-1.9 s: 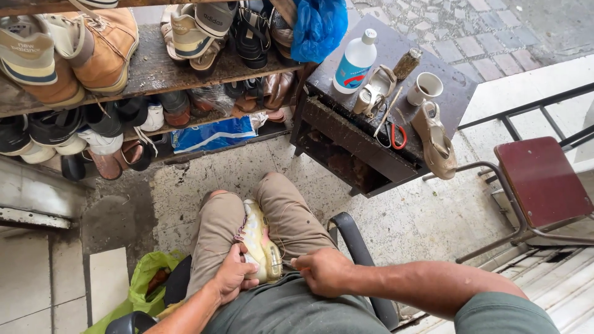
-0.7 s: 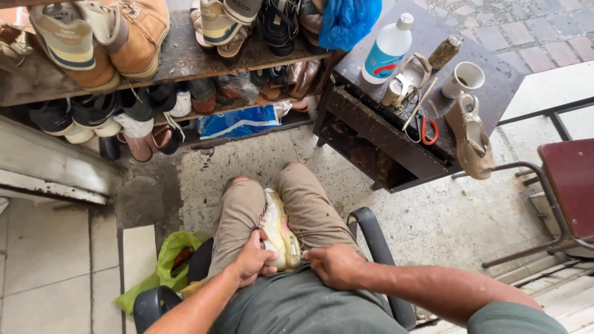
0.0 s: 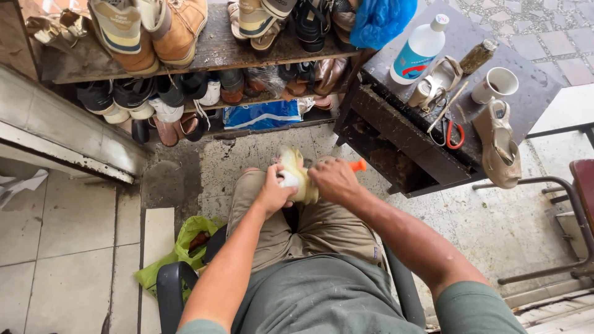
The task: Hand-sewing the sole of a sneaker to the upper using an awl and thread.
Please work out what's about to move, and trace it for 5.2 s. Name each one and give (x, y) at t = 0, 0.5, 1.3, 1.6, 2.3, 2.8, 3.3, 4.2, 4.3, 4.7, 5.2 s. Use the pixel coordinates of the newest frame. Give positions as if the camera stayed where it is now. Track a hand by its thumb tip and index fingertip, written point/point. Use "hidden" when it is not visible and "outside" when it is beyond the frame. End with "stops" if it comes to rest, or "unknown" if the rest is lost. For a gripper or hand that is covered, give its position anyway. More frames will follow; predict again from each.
white and yellow sneaker: (296, 176) (295, 174) (293, 175) (293, 176) (287, 173) (291, 177) (289, 176) (291, 194) (292, 193) (295, 196) (292, 203)
orange-handled awl: (351, 166) (356, 165) (366, 166) (368, 168) (365, 168) (362, 170) (361, 172) (368, 187) (369, 189) (410, 175) (337, 251)
thin brown thread: hidden hidden hidden (254, 193) hidden hidden hidden hidden hidden (328, 195) (261, 210)
left hand: (297, 188)/(283, 169) (300, 179)/(280, 163) (303, 195)/(278, 165) (232, 200)/(233, 203) (296, 187)/(283, 196) (307, 197)/(296, 188) (304, 196)/(288, 191) (307, 217)/(292, 214) (312, 216)/(290, 205) (309, 211)/(291, 203) (244, 205)/(241, 198)
right hand: (318, 180)/(317, 179) (314, 176)/(321, 174) (321, 173)/(324, 179) (323, 176)/(328, 179) (320, 176)/(326, 179) (318, 178)/(327, 181) (318, 176)/(323, 181) (317, 211)/(324, 207) (313, 211)/(329, 202) (341, 204)/(377, 188) (331, 217)/(344, 218)

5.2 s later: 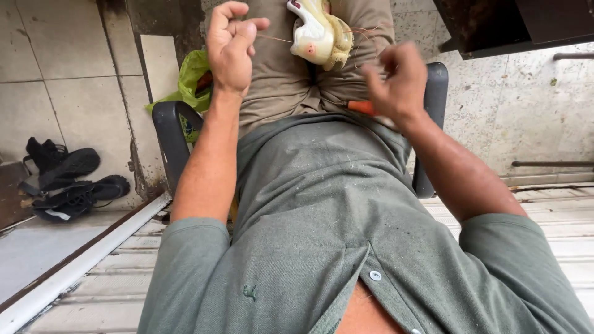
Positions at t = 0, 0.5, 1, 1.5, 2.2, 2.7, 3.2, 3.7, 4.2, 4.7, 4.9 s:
white and yellow sneaker: (319, 32) (314, 18) (317, 25) (320, 36) (309, 38) (309, 38) (308, 42) (310, 41) (315, 31) (322, 33) (323, 37)
thin brown thread: (275, 38) (356, 32) (360, 57) (365, 63) (369, 41) (357, 48) (201, 91) (187, 98) (343, 63) (352, 59) (346, 65)
left hand: (250, 26)/(247, 13) (353, 59)/(333, 18) (342, 67)/(322, 24) (336, 75)/(309, 33) (221, 35)/(208, 33) (146, 64)/(129, 52) (84, 125)/(68, 118) (54, 131)/(41, 130) (344, 84)/(318, 14) (342, 78)/(329, 28) (344, 81)/(327, 34)
right hand: (370, 63)/(387, 67) (378, 15)/(390, 12) (387, 82)/(382, 72) (414, 60)/(421, 63) (422, 17)/(427, 8) (441, 17)/(457, 14) (325, 74)/(364, 79) (326, 74)/(358, 72) (344, 60)/(346, 57) (363, 61)/(356, 57) (363, 73)/(344, 59)

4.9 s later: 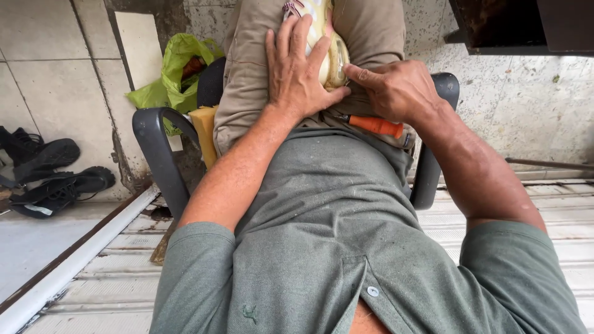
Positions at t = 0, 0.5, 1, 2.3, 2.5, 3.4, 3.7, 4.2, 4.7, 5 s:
orange-handled awl: (371, 124) (371, 124) (371, 124) (371, 124) (365, 123) (396, 98) (399, 96) (396, 86) (384, 86) (378, 87)
thin brown thread: (347, 71) (284, 84) (281, 89) (369, 83) stops
left hand: (345, 90)/(329, 39) (295, 94)/(278, 96) (269, 80)/(270, 108) (270, 91)/(241, 56) (309, 77)/(285, 40) (316, 76)/(295, 48) (311, 87)/(308, 43) (321, 83)/(306, 37) (316, 80)/(308, 37) (313, 75)/(310, 37)
right hand: (366, 83)/(346, 67) (347, 97)/(343, 74) (334, 101)/(360, 103) (410, 103)/(410, 95) (363, 138)/(363, 117) (405, 105)/(396, 93) (410, 100)/(397, 88) (406, 93)/(397, 85) (397, 95)/(383, 85) (385, 95)/(375, 84)

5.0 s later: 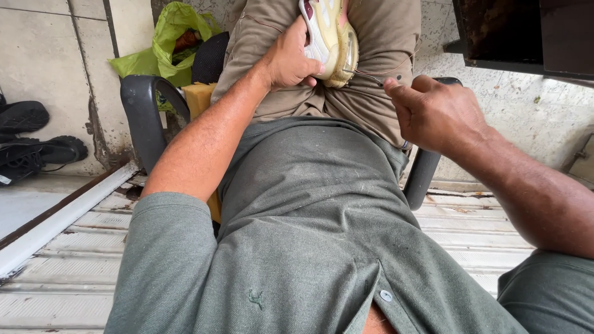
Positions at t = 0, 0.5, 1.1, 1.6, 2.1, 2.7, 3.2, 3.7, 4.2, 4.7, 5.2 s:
white and yellow sneaker: (329, 41) (325, 51) (321, 79) (322, 77) (322, 76) (322, 68) (322, 66) (319, 68) (319, 66) (329, 49) (350, 6)
orange-handled awl: (388, 86) (395, 114) (371, 136) (368, 133) (372, 133) (381, 124) (390, 128) (377, 124) (377, 128) (444, 101) (513, 17)
left hand: (322, 65)/(323, 25) (318, 80)/(318, 38) (316, 99)/(320, 73) (317, 100)/(321, 75) (315, 101)/(321, 76) (314, 97)/(315, 77) (313, 96)/(316, 78) (311, 97)/(314, 79) (311, 95)/(313, 80) (327, 74)/(319, 48) (359, 21)/outside
right hand: (394, 95)/(384, 83) (400, 120)/(391, 90) (387, 136)/(376, 120) (382, 136)/(371, 121) (377, 135)/(368, 122) (371, 133)/(363, 123) (369, 130)/(361, 119) (362, 133)/(354, 123) (360, 123)/(351, 114) (363, 81)/(362, 73) (393, 16)/(400, 21)

